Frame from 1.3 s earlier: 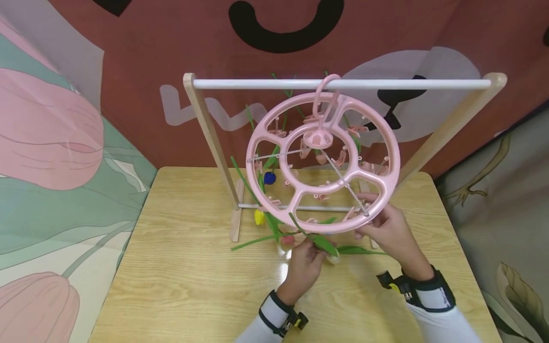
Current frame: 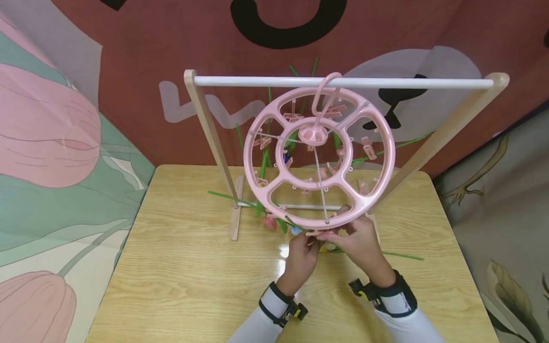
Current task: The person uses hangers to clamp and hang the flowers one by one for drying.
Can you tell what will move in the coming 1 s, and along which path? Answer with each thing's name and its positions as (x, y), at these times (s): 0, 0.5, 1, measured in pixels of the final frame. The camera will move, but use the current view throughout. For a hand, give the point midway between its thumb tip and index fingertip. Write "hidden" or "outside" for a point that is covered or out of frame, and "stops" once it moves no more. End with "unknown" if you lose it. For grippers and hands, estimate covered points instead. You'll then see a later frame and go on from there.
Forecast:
light blue tulip: (290, 225) (291, 225) (281, 211)
left hand: (327, 234) (325, 234) (309, 226)
right hand: (326, 229) (323, 227) (312, 233)

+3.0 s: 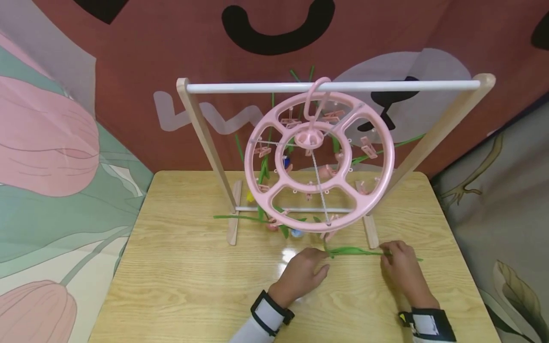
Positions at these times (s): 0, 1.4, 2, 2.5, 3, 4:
yellow tulip: (353, 252) (361, 247) (360, 243) (358, 235) (345, 231) (320, 240)
left hand: (332, 262) (346, 250) (345, 247) (340, 244) (334, 241) (332, 243)
right hand: (385, 252) (390, 242) (377, 239) (384, 243) (376, 202) (357, 201)

